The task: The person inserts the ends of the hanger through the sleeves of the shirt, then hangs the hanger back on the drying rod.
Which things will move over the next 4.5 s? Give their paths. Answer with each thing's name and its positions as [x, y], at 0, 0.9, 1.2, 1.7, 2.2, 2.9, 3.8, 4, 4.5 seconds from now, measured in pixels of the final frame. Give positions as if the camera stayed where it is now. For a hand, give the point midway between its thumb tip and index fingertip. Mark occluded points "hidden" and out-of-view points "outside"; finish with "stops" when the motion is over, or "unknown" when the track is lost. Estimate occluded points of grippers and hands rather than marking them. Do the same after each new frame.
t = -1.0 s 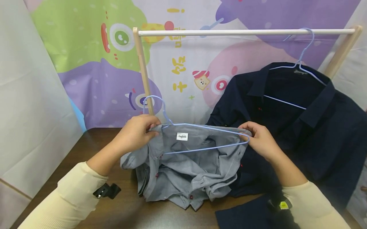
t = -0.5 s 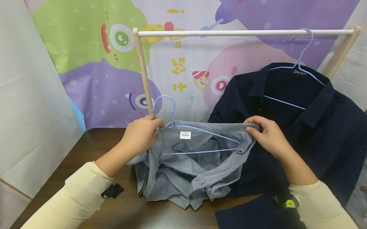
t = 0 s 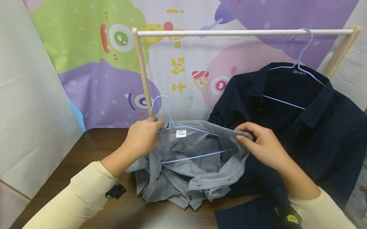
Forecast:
gray button-up shirt: [188, 165] [188, 165] [189, 162] [186, 160] [190, 161] [192, 163] [193, 164] [194, 165] [200, 166]
light blue wire hanger: [173, 130] [177, 124] [180, 122] [171, 122] [173, 121] [191, 124] [194, 125] [198, 128] [211, 128]
left hand: [156, 131] [161, 130] [166, 128] [161, 124] [159, 122] [172, 127] [167, 130] [171, 132] [163, 123]
right hand: [231, 134] [197, 151] [186, 157] [219, 126] [235, 129] [215, 127] [223, 132] [226, 134] [239, 135]

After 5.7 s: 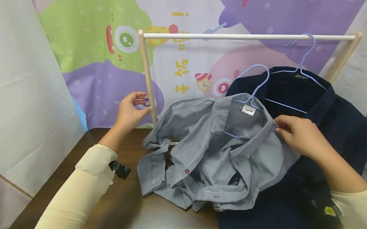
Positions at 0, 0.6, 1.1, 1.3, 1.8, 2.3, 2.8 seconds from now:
gray button-up shirt: [217, 154] [225, 145] [229, 134] [228, 127] [223, 129] [217, 134] [217, 135]
light blue wire hanger: [248, 106] [259, 93] [259, 72] [258, 63] [245, 62] [231, 71] [231, 71]
left hand: [149, 102] [152, 90] stops
right hand: [268, 127] [278, 118] [282, 94] [281, 85] [269, 81] [255, 87] [256, 85]

